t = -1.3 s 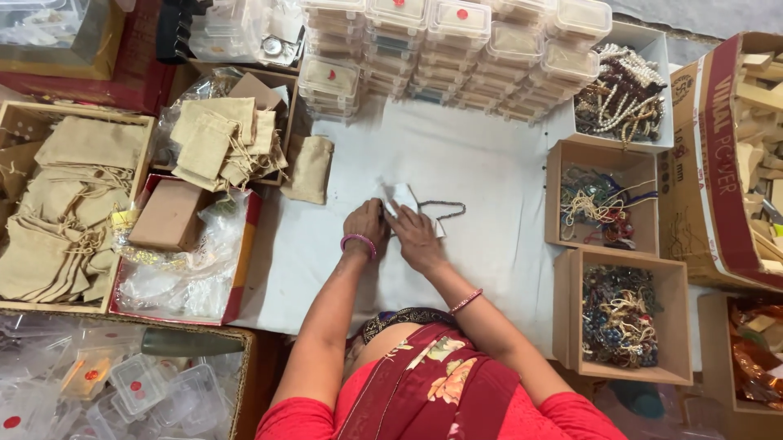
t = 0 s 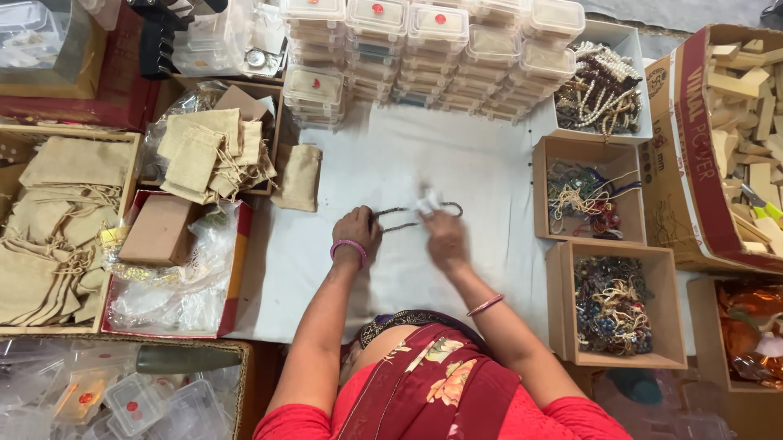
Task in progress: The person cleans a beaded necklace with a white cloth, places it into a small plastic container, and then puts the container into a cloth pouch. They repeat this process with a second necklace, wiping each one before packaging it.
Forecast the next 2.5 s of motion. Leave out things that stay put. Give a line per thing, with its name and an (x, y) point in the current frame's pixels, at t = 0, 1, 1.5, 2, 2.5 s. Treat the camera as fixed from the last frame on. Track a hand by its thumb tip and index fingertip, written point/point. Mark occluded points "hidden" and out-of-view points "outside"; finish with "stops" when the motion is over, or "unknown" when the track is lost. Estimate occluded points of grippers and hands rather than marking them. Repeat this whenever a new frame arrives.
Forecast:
white cloth: (428, 202) (394, 198) (417, 195) (464, 195) (408, 204)
right hand: (437, 230)/(420, 212) (412, 231)/(389, 212) (420, 221)/(402, 205) (466, 223)/(455, 206) (417, 234)/(404, 221)

